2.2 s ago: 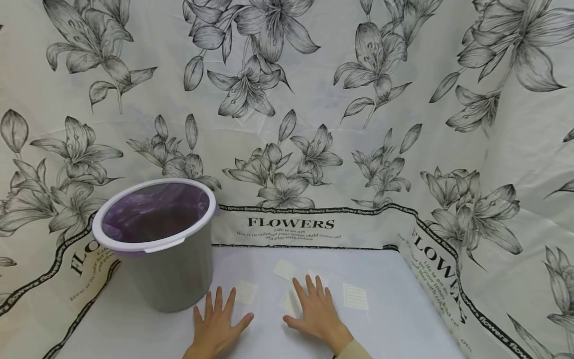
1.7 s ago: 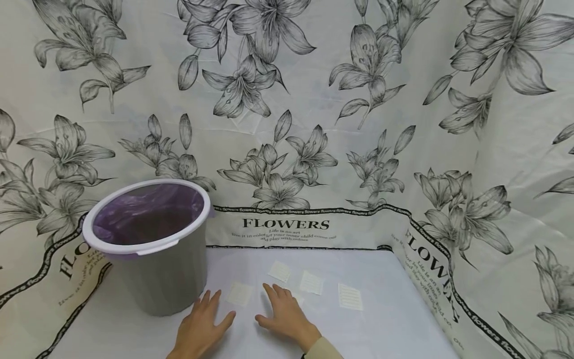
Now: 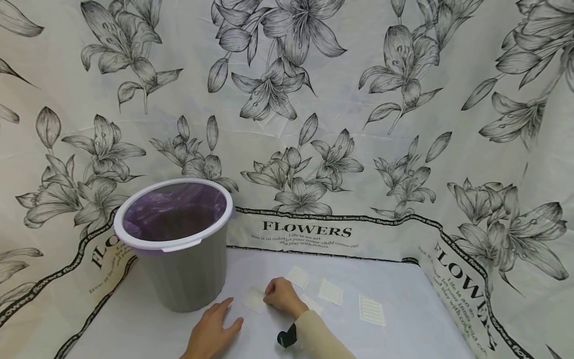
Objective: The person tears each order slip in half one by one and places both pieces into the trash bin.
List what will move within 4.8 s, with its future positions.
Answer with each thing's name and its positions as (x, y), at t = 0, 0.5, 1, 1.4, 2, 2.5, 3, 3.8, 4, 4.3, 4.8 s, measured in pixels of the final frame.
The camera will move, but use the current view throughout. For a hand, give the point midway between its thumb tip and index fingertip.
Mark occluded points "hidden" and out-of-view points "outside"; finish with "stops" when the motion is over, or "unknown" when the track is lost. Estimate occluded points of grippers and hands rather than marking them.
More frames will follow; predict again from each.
white paper order slip: (256, 298) (257, 302) (264, 306) (267, 313) (273, 324) (282, 327) (282, 326) (279, 333) stops
left hand: (247, 307) (253, 298) (265, 293) (272, 297) (281, 309) (290, 313) (288, 310) (286, 312) stops
right hand: (275, 296) (278, 306) (282, 312) (285, 318) (291, 311) (295, 306) (295, 312) (291, 315) stops

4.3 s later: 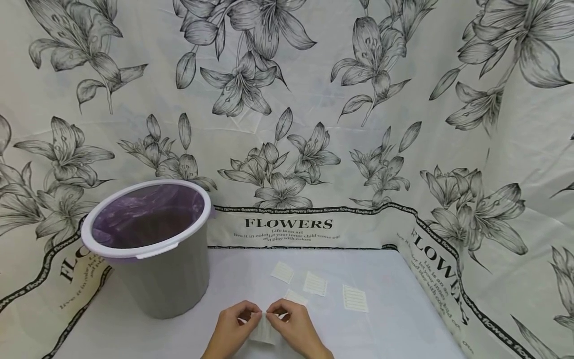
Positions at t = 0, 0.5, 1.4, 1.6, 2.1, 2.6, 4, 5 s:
white paper order slip: (264, 330) (264, 328) (265, 317) (265, 317) (262, 312) (264, 301) (272, 302) (258, 305)
left hand: (271, 311) (271, 311) (272, 299) (273, 299) (271, 294) (264, 286) (256, 301) (234, 304)
right hand: (275, 312) (275, 312) (277, 298) (277, 299) (276, 298) (280, 295) (288, 287) (271, 290)

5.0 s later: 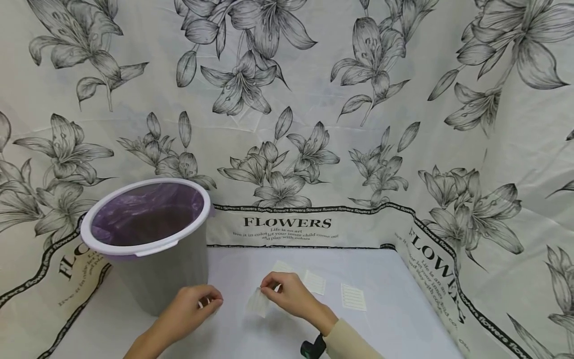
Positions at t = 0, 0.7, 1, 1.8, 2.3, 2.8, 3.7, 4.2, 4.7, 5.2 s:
white paper order slip: (257, 303) (241, 281) (230, 268) (215, 237) (196, 214) (184, 201) hidden hidden hidden hidden
left hand: (233, 302) (220, 284) (205, 275) (185, 247) (184, 227) (166, 206) (161, 211) (180, 217) (217, 227) (249, 260)
right hand: (270, 288) (254, 268) (245, 256) (231, 222) (211, 198) (200, 190) (202, 201) (243, 205) (281, 228) (296, 258)

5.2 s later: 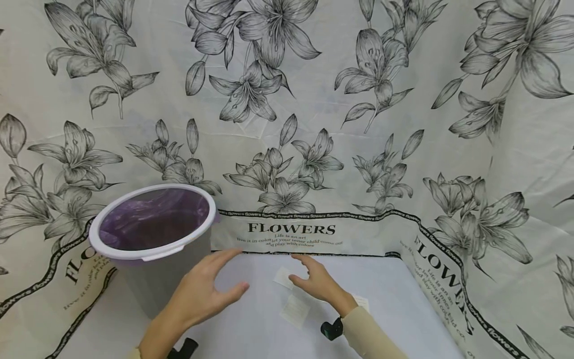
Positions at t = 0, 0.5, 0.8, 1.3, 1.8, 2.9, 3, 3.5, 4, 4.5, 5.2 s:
white paper order slip: (295, 310) (295, 310) (295, 310) (295, 310) (294, 319) (275, 329) (275, 328) (273, 327) (274, 332) (274, 335) (270, 337)
left hand: (254, 264) (270, 297) (277, 308) (279, 317) (278, 320) (274, 314) (276, 315) (277, 312) (278, 316) stops
right hand: (299, 264) (298, 288) (300, 295) (299, 297) (301, 303) (290, 312) (290, 311) (290, 309) (288, 310) (286, 313) (281, 319)

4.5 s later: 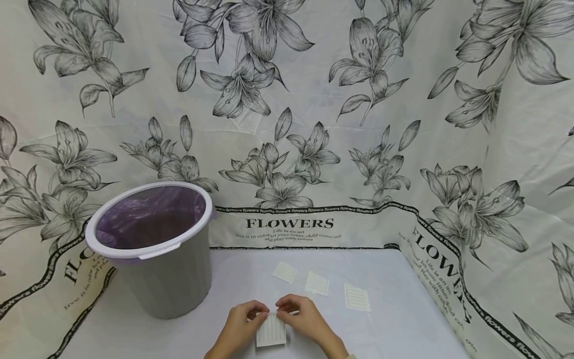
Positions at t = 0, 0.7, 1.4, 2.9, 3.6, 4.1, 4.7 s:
white paper order slip: (271, 330) (268, 333) (267, 335) (266, 328) (269, 319) (271, 317) (279, 320)
left hand: (278, 312) (278, 312) (277, 315) (271, 310) (271, 303) (276, 306) (272, 308)

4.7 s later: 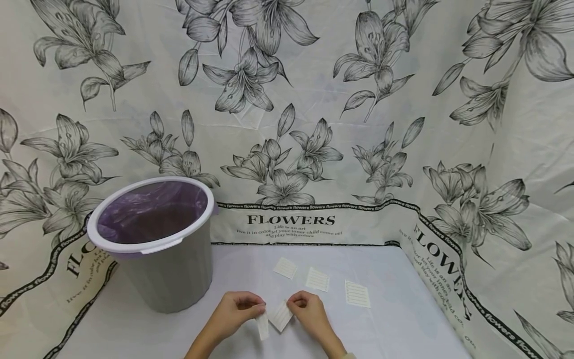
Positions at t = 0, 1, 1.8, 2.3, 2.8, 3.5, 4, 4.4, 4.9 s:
white paper order slip: (281, 316) (271, 310) (250, 302) (235, 292) (224, 282) (200, 258) (194, 221) (189, 200) (187, 214)
left hand: (274, 303) (250, 296) (219, 293) (209, 288) (203, 285) (183, 254) (169, 219) (162, 225) (157, 229)
right hand: (296, 303) (282, 293) (256, 284) (239, 273) (231, 266) (206, 244) (202, 207) (199, 191) (195, 202)

